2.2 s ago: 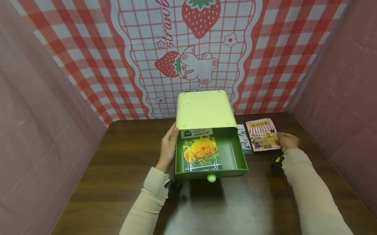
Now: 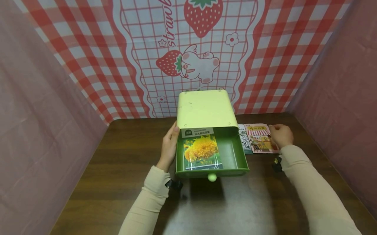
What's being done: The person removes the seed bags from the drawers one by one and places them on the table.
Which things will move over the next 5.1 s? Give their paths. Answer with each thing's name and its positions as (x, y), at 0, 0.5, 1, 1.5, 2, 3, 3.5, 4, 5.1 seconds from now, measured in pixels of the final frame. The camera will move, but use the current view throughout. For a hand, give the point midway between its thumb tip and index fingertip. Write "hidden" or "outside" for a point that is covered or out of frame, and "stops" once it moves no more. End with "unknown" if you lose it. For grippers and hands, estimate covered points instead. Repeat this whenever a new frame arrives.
right hand: (273, 126) (264, 110) (237, 121) (214, 142) (211, 145) (208, 145) (213, 137) (216, 137) (218, 149)

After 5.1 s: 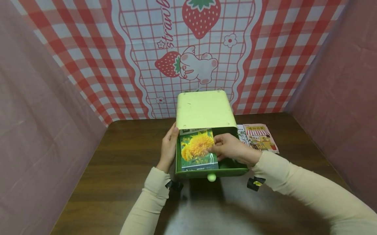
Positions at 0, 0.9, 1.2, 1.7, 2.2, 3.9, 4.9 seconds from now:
yellow sunflower seed bag: (198, 148) (203, 145) (207, 151) (211, 160) (220, 144) (287, 123) (284, 136)
right hand: (217, 149) (222, 146) (227, 151) (225, 159) (237, 146) (303, 124) (302, 133)

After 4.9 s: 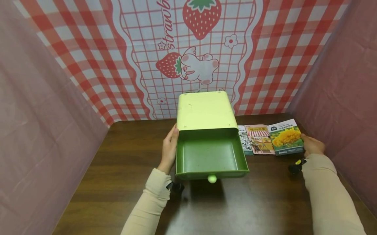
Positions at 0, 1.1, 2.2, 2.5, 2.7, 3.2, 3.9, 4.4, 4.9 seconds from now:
right hand: (304, 134) (301, 145) (298, 145) (293, 134) (284, 125) (264, 122) (234, 154) (220, 180) (215, 187)

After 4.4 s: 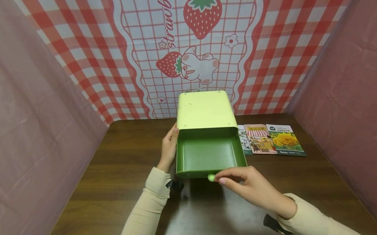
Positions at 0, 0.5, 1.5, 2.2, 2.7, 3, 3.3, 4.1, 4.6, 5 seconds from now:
green drawer with round knob: (211, 156) (211, 156) (211, 154) (209, 143) (208, 137) (208, 134) stops
right hand: (220, 178) (216, 186) (212, 177) (210, 154) (208, 143) (207, 139) (207, 138) (211, 152) (207, 150) (207, 150)

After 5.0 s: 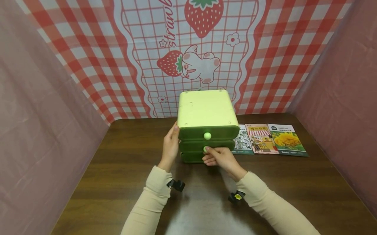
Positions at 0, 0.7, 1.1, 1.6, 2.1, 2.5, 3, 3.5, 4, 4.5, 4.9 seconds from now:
green drawer with round knob: (207, 147) (208, 151) (209, 155) (210, 160) (210, 164) (211, 166) stops
right hand: (208, 150) (209, 158) (210, 166) (212, 175) (213, 183) (213, 187) (213, 191) (215, 195) (223, 194) (224, 159) (217, 152)

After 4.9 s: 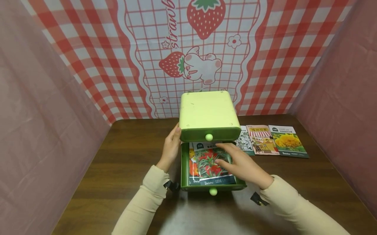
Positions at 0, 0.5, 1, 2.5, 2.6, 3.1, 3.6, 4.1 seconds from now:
red flower seed bag: (212, 163) (212, 163) (214, 164) (205, 164) stops
right hand: (218, 152) (216, 154) (214, 156) (211, 157) (211, 157) (215, 151) (217, 154) (216, 164)

